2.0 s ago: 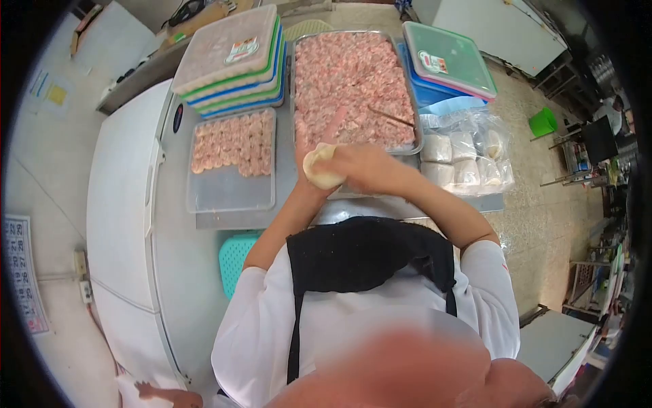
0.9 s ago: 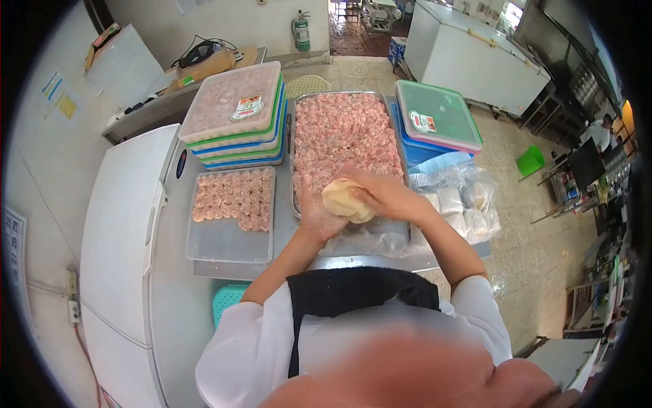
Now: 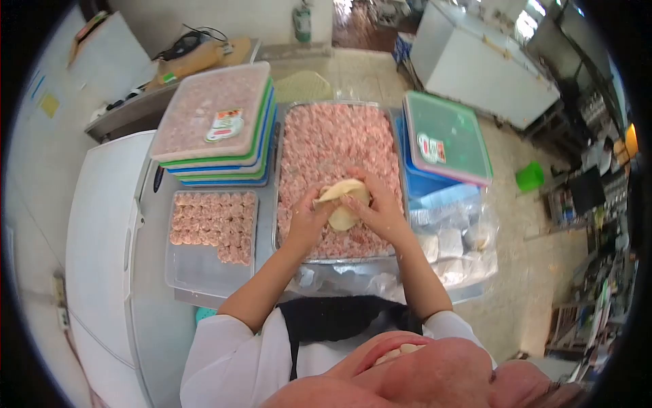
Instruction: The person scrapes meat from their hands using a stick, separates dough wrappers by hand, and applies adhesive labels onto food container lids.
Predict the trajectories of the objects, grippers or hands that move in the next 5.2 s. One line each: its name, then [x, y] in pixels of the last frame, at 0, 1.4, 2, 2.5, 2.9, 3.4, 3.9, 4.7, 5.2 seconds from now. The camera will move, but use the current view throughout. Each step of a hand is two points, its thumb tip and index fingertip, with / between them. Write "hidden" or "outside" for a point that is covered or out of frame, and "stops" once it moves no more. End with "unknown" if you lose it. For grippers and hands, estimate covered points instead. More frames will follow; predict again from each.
loose bunch of yellowish dough wrappers: [344, 203] [322, 299] [331, 307] [311, 270] [339, 277] [329, 303] [322, 263] [328, 285] [411, 333]
left hand: [335, 202]/[331, 186] [275, 246]/[328, 224] [320, 295]/[325, 269] [306, 281]/[295, 248] [297, 283]/[332, 256] [304, 264]/[332, 257] [305, 251]/[314, 225] [262, 269]/[315, 245] [396, 342]/[415, 313]
right hand: [351, 195]/[351, 171] [324, 309]/[309, 279] [326, 319]/[332, 280] [317, 284]/[323, 250] [355, 270]/[359, 250] [341, 313]/[332, 297] [331, 270]/[336, 249] [352, 283]/[352, 267] [427, 328]/[430, 312]

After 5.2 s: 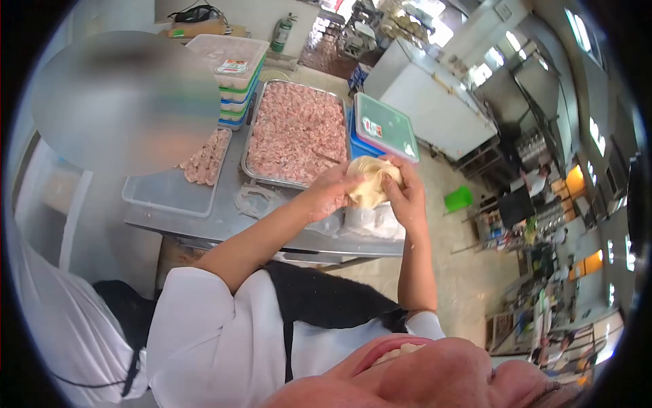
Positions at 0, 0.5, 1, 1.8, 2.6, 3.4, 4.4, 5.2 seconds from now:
loose bunch of yellowish dough wrappers: [372, 182] [350, 193] [275, 169] [269, 136] [280, 156] [277, 145] [354, 185] [292, 176]
empty crumpled clear plastic wrap: [263, 203] [263, 203] [263, 203] [263, 203] [263, 203] [263, 203] [294, 204] [260, 217]
left hand: [363, 176]/[372, 166] [342, 192]/[342, 179] [263, 130]/[307, 145] [261, 115]/[287, 129] [284, 150]/[283, 143] [273, 132]/[284, 130] [298, 237]/[296, 202] [248, 213]/[260, 206]
right hand: [383, 176]/[384, 159] [359, 192]/[358, 171] [264, 192]/[259, 178] [273, 148]/[281, 117] [316, 154]/[314, 138] [287, 133]/[292, 117] [363, 171]/[360, 164] [302, 171]/[304, 167]

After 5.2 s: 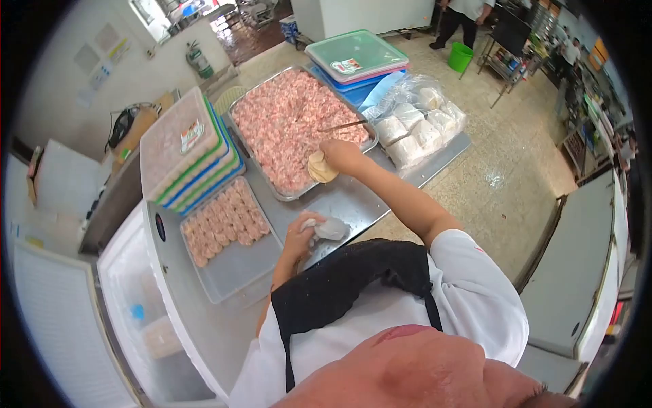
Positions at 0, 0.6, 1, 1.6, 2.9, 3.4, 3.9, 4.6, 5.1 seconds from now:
empty crumpled clear plastic wrap: [328, 228] [310, 175] hidden hidden hidden hidden hidden hidden hidden
stack of pale round dough wrappers: [429, 98] [429, 98] [430, 98] [431, 98] [405, 79] [375, 169] [345, 200] [351, 196] [352, 207]
thin translucent dough packet wrap: hidden hidden hidden hidden [415, 83] [379, 170] [346, 202] [353, 197] [354, 208]
large clear plastic bag of dough packets: [418, 121] [418, 121] [429, 102] [417, 126] [414, 117] [414, 119] [414, 119] [416, 119] [409, 127]
left hand: [315, 231]/[320, 217] [309, 159]/[324, 148] [424, 111]/[434, 108] [428, 102]/[429, 95] [405, 73]/[392, 68] [350, 154]/[363, 152] [355, 209]/[334, 188] [367, 201]/[351, 179] [363, 211]/[349, 192]
right hand: [326, 157]/[325, 151] [310, 196]/[300, 175] [427, 117]/[425, 103] [452, 108]/[451, 110] [437, 104]/[438, 105] [397, 168]/[376, 138] [361, 204]/[346, 184] [395, 152]/[395, 150] [418, 97]/[417, 92]

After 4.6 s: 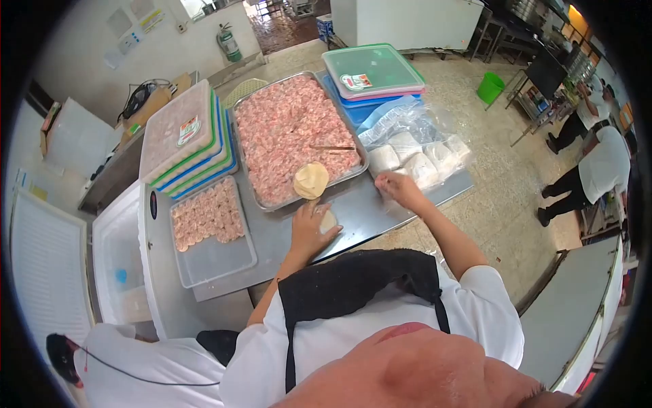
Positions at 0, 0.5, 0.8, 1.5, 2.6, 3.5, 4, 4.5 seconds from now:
loose bunch of yellowish dough wrappers: [311, 181] [311, 181] [311, 181] [311, 180] [367, 181] [377, 191] [351, 198] [367, 200]
stack of pale round dough wrappers: [324, 221] [324, 231] [318, 218] [305, 221] stops
thin translucent dough packet wrap: [325, 223] [325, 233] [320, 219] [303, 224] stops
left hand: [339, 230]/[327, 205] [333, 238]/[322, 218] [325, 221]/[309, 200] [305, 197]/[303, 175] [307, 186]/[301, 176] [280, 161]/[293, 156] [296, 200]/[297, 194] [351, 169]/[356, 171]
right hand: [378, 186]/[380, 183] [425, 127]/[424, 122] [421, 116]/[416, 110] [344, 174]/[338, 169] [364, 184]/[360, 175] [380, 193]/[375, 184] [358, 205]/[354, 196] [378, 198]/[370, 185]

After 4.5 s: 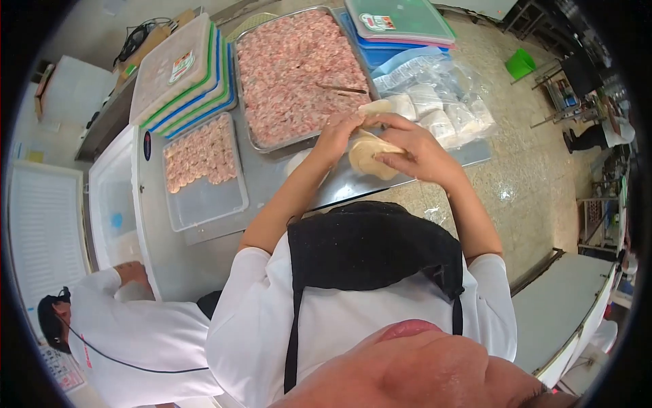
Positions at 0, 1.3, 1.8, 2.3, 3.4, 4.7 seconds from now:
loose bunch of yellowish dough wrappers: [374, 154] [393, 150] [359, 177] hidden [351, 177] [351, 177]
stack of pale round dough wrappers: [300, 163] [316, 167] [320, 166] [315, 168] [314, 167] [324, 163]
thin translucent dough packet wrap: [297, 165] [317, 169] [321, 172] [312, 172] [298, 175] [306, 191]
left hand: [361, 116]/[366, 119] [324, 175]/[309, 146] [323, 185]/[314, 159] [314, 191]/[305, 179] [301, 178]/[303, 165] [288, 175]/[293, 152]
right hand: [387, 156]/[381, 138] [391, 150]/[381, 134] [337, 169]/[331, 157] [325, 179]/[322, 168] [326, 180]/[326, 172] [350, 156]/[354, 152]

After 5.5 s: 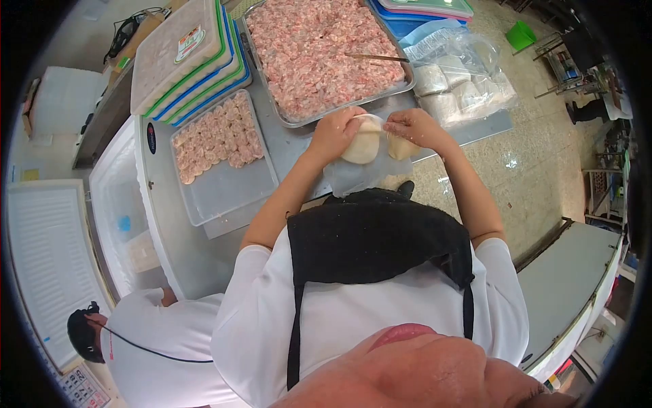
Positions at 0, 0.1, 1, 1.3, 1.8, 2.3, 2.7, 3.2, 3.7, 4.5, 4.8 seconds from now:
loose bunch of yellowish dough wrappers: [401, 146] [401, 146] [405, 133] [400, 129] [398, 134] [381, 125] [384, 115] [403, 110] [421, 105] [350, 145] [357, 154]
stack of pale round dough wrappers: [362, 140] [363, 144] [367, 143] [365, 140] [362, 138] [296, 145] [310, 142] [364, 144] [363, 144] [303, 134] [341, 111]
thin translucent dough packet wrap: [362, 170] [362, 170] [362, 170] [362, 170] [362, 170] [362, 170] [362, 170] [379, 165] [373, 169] stops
left hand: [361, 123]/[363, 116] [369, 123]/[372, 114] [370, 158]/[374, 132] [367, 151]/[370, 126] [360, 153]/[363, 131] [278, 147]/[287, 135] [304, 142]/[305, 124] [364, 144]/[357, 128] [361, 141]/[357, 127] [286, 132]/[298, 118] [330, 109]/[334, 91]
right hand: [387, 127]/[392, 128] [390, 133]/[395, 133] [394, 113]/[398, 107] [386, 109]/[388, 106] [400, 136]/[396, 117] [379, 128]/[369, 107] [366, 125]/[365, 121] [392, 121]/[391, 113] [425, 100]/[420, 94] [360, 135]/[359, 126] [355, 110]/[349, 90]

